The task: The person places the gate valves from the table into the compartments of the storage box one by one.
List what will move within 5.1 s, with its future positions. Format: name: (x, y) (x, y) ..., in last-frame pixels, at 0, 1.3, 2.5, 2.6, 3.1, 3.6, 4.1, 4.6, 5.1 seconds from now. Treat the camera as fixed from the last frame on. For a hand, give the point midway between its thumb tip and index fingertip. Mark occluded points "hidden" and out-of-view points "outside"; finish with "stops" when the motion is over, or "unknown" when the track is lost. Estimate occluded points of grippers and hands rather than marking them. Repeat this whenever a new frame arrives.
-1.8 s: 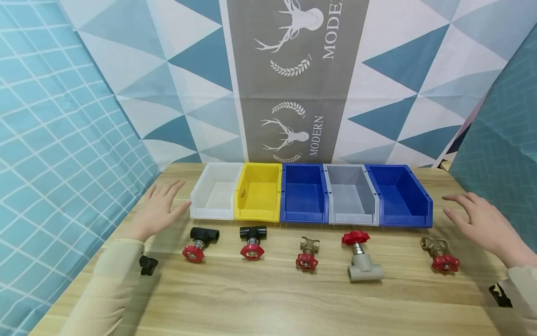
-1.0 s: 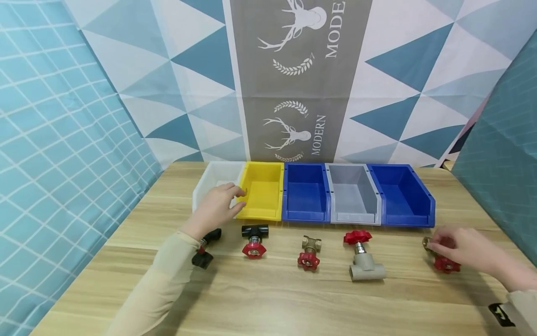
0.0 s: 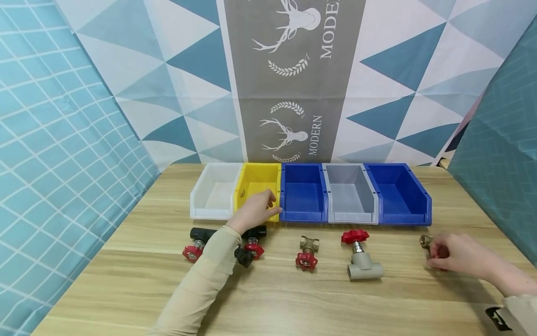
brass gate valve with red handwheel: (436, 251) (436, 251) (436, 245) (436, 245) (436, 243) (435, 239) (431, 233) (427, 222) (422, 214)
right hand: (430, 264) (433, 267) (437, 257) (438, 256) (438, 253) (434, 247) (429, 240) (425, 228) (421, 219)

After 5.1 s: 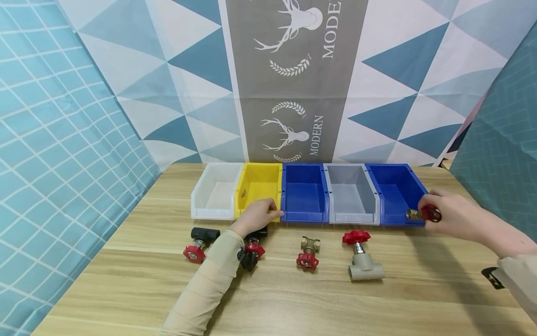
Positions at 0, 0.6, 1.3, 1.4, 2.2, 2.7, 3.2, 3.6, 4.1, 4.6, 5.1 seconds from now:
brass gate valve with red handwheel: (424, 215) (414, 209) (404, 207) (403, 207) (399, 208) (399, 207) (397, 207) stops
right hand: (423, 220) (413, 213) (401, 211) (400, 211) (396, 211) (394, 209) stops

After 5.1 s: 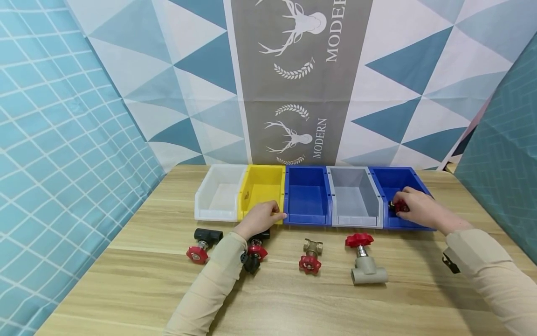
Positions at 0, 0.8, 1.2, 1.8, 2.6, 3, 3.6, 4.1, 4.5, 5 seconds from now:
right hand: (394, 211) (395, 213) (395, 214) (395, 213) (384, 214) (370, 221) (348, 240) (344, 246) stops

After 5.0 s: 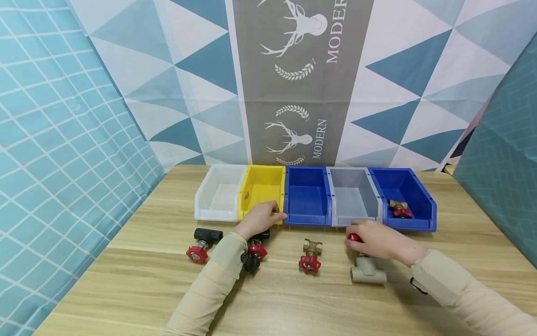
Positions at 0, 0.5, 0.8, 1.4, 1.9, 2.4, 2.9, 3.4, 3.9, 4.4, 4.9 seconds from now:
gray plastic gate valve with red handwheel: (364, 259) (365, 259) (366, 260) (367, 257) (366, 250) (366, 240) (365, 232) (364, 220) (361, 210) (359, 208) (356, 207)
right hand: (345, 246) (350, 245) (354, 246) (359, 248) (359, 246) (357, 242) (356, 235) (359, 220) (361, 208) (358, 203) (354, 203)

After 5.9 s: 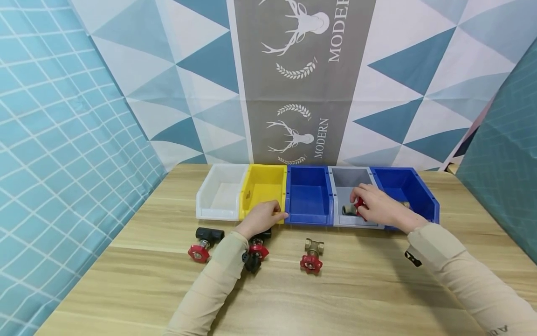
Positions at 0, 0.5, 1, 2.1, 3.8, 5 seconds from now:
right hand: (353, 205) (352, 204) (352, 203) (348, 200) (347, 208) (337, 205)

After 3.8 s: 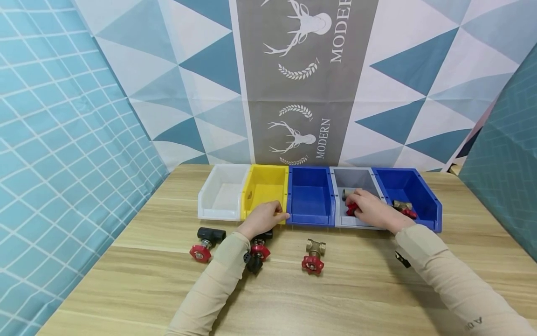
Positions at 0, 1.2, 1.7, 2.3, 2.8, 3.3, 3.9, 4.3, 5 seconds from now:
right hand: (349, 209) (339, 206) (328, 217) (311, 237) (303, 257) (301, 265) (302, 271) (305, 269) (308, 262)

